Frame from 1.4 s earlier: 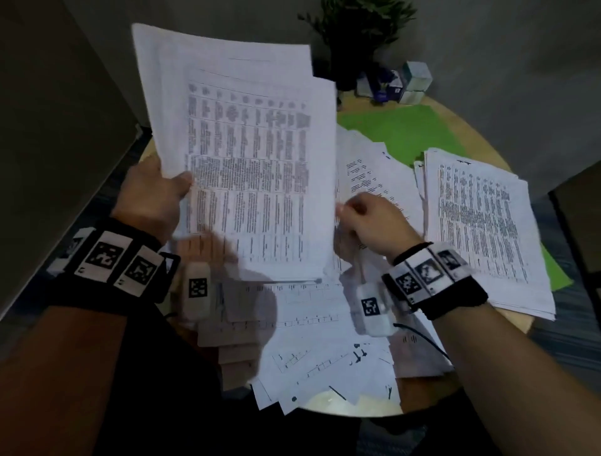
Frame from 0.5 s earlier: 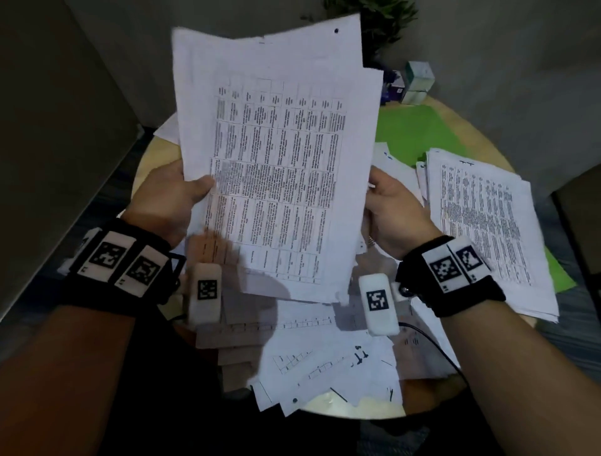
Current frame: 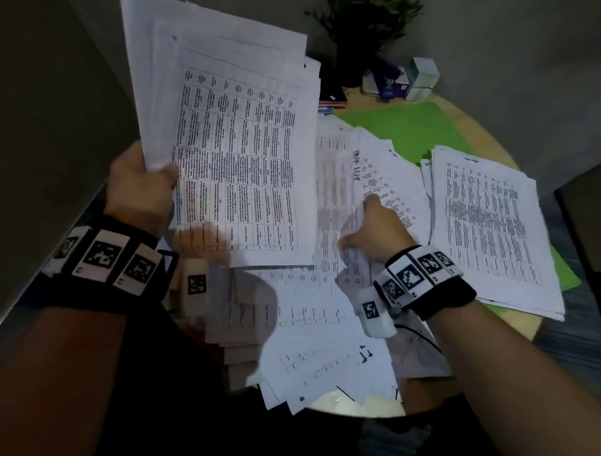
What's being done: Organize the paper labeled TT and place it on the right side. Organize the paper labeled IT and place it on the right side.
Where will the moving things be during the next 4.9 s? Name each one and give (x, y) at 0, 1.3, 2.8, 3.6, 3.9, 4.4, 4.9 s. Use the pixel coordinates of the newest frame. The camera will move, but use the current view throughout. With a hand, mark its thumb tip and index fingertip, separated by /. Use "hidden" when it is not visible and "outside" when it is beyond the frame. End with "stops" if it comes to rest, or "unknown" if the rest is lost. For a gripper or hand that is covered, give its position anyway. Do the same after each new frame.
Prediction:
bundle of printed table sheets: (233, 160) (508, 195) (491, 226) stops
bundle of printed sheets marked IT: hidden (290, 241) (294, 239) (259, 180) (261, 183) (299, 183) (270, 195)
left hand: (172, 164)/(179, 140) (425, 209)/(430, 166) (261, 204)/(251, 187) (209, 183)/(206, 161) (209, 185)/(212, 164) (242, 187)/(248, 160) (212, 189)/(219, 166)
right hand: (337, 242)/(360, 214) (549, 232)/(553, 217) (335, 236)/(359, 213) (338, 222)/(364, 215) (353, 224)/(367, 215) (376, 177)/(366, 160) (351, 234)/(364, 223)

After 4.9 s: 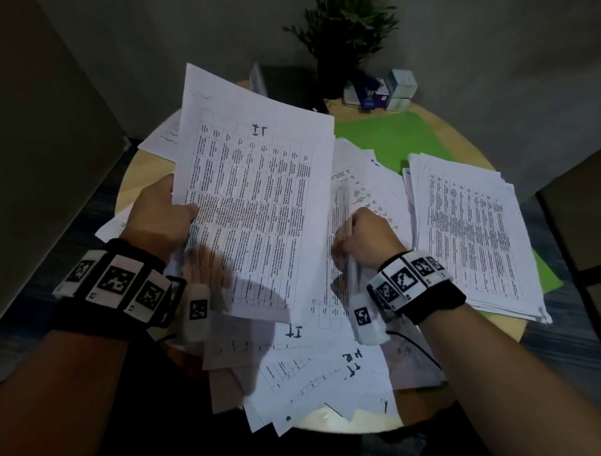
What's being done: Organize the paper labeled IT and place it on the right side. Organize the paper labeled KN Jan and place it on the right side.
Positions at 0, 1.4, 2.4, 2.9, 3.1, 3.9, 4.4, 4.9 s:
bundle of printed sheets marked IT: (252, 209) (239, 184) (168, 171) (181, 170) (192, 169) (293, 182) (405, 200) (479, 233)
left hand: (193, 205)/(200, 181) (182, 197)/(184, 164) (116, 186)/(117, 148) (126, 181)/(126, 150) (138, 182)/(138, 150) (231, 191)/(232, 166) (335, 213)/(352, 170) (438, 223)/(434, 198)
right hand: (336, 245)/(349, 232) (345, 208)/(344, 202) (286, 263)/(313, 230) (288, 262)/(322, 242) (293, 280)/(313, 254) (374, 160)/(356, 157) (468, 203)/(460, 197) (539, 258)/(536, 249)

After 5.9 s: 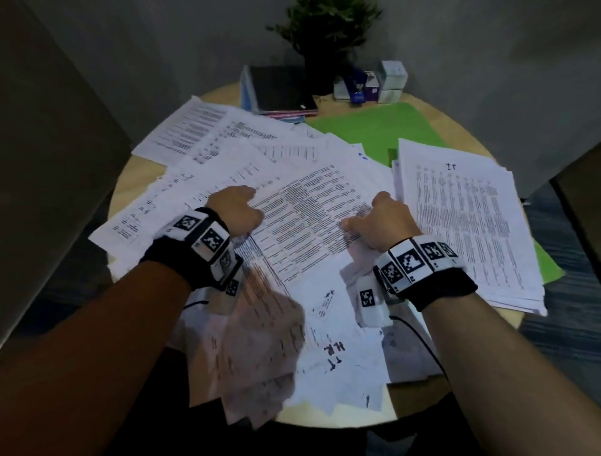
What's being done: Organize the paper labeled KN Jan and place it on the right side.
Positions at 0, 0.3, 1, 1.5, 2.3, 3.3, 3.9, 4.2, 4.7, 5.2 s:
bundle of printed sheets marked KN Jan: (305, 218) (301, 221) (281, 191) (212, 175) (240, 174) (185, 172) (211, 173) (223, 166) (219, 174) (211, 176)
left hand: (262, 210)/(250, 185) (263, 205)/(258, 193) (223, 211)/(226, 186) (172, 193)/(167, 169) (195, 193)/(187, 177) (135, 191)/(130, 159) (155, 191)/(153, 157) (170, 184)/(167, 150) (172, 192)/(164, 157) (157, 194)/(149, 156)
right hand: (344, 218)/(376, 205) (333, 224)/(360, 213) (325, 191)/(329, 188) (313, 250)/(335, 214) (341, 176)/(345, 170) (290, 248)/(318, 213) (317, 241)/(320, 233) (343, 194)/(340, 190) (303, 196)/(290, 199) (331, 215)/(330, 220)

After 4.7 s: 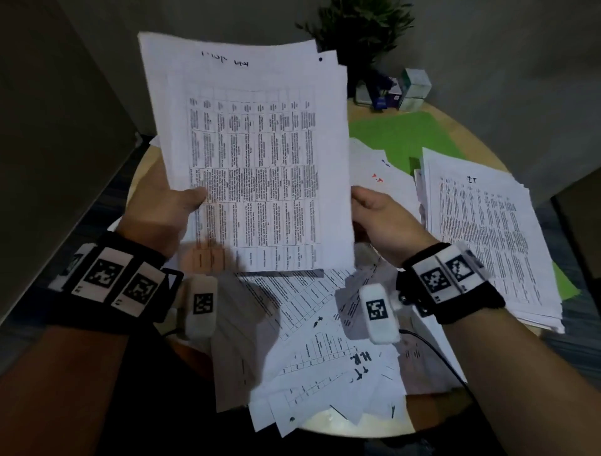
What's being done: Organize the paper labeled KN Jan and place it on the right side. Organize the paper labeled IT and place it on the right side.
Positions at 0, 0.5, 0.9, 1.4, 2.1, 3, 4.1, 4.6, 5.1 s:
bundle of printed sheets marked KN Jan: (255, 174) (243, 175) (299, 174) (323, 174) (486, 224) (487, 235) (597, 191) (506, 231) (491, 246)
thick stack of printed sheets: hidden hidden hidden hidden (465, 303) (493, 250) outside (509, 232) (491, 246)
left hand: (205, 189)/(198, 152) (189, 189)/(183, 150) (236, 193)/(233, 154) (268, 183)/(266, 155) (439, 217)/(434, 196) (457, 235)/(423, 202) (512, 160)/(518, 133) (467, 203)/(444, 199) (463, 188)/(453, 183)
right hand: (338, 202)/(324, 204) (360, 222)/(362, 228) (392, 183)/(387, 166) (397, 200)/(379, 192) (546, 243)/(547, 237) (545, 250)/(543, 234) outside (574, 249)/(571, 239) (512, 203)/(515, 198)

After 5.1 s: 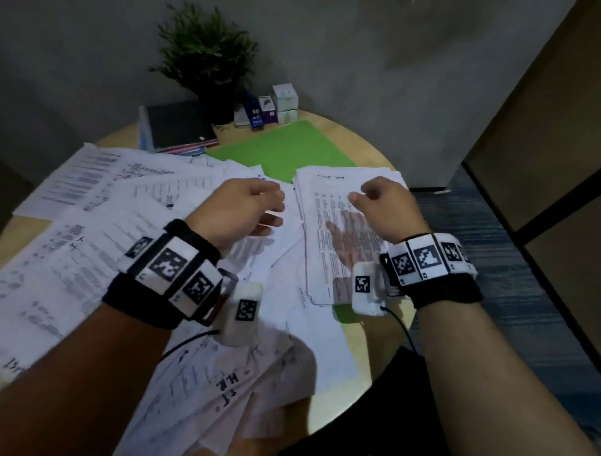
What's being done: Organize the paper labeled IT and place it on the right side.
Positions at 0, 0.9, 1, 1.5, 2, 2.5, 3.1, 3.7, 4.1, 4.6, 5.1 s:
bundle of printed sheets marked I.T: (94, 259) (76, 276) (99, 247) outside outside (39, 230) (4, 242) (42, 241) (48, 240) (46, 237) outside
left hand: (282, 192)/(283, 188) (67, 255)/(68, 240) (51, 250)/(38, 231) outside outside (34, 245)/(40, 221) outside (30, 250)/(33, 223) (10, 251)/(12, 218) (14, 254)/(14, 223) (22, 253)/(27, 223)
right hand: (350, 191)/(361, 185) (197, 237)/(199, 231) (193, 230)/(204, 219) (146, 231)/(167, 243) (196, 244)/(191, 249) (183, 223)/(166, 213) (202, 269)/(208, 261) (169, 215)/(164, 218) (224, 274)/(272, 249) (263, 171)/(267, 166) (180, 158)/(187, 153)

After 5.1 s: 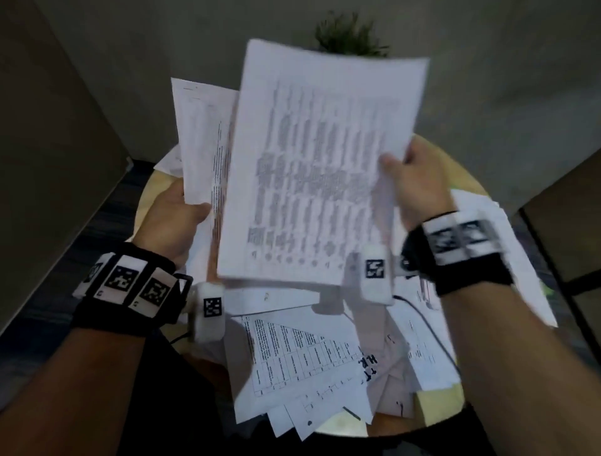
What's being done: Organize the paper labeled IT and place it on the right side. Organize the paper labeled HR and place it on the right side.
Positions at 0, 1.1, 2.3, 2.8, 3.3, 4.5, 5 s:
bundle of printed sheets marked I.T: (216, 193) (272, 194) (425, 225) (457, 244) (470, 242) stops
few printed table sheets: hidden hidden (312, 279) (312, 279) (312, 279) (290, 252) (280, 213)
left hand: (209, 207)/(215, 182) (215, 211)/(223, 177) (379, 235)/(378, 195) (433, 241)/(408, 208) (317, 206)/(305, 183) (244, 229)/(233, 200) (224, 205)/(222, 189)
right hand: (377, 155)/(375, 151) (370, 227)/(370, 231) (477, 243)/(485, 238) (531, 287)/(527, 284) (406, 240)/(413, 240) (337, 231)/(334, 220) (329, 216)/(327, 199)

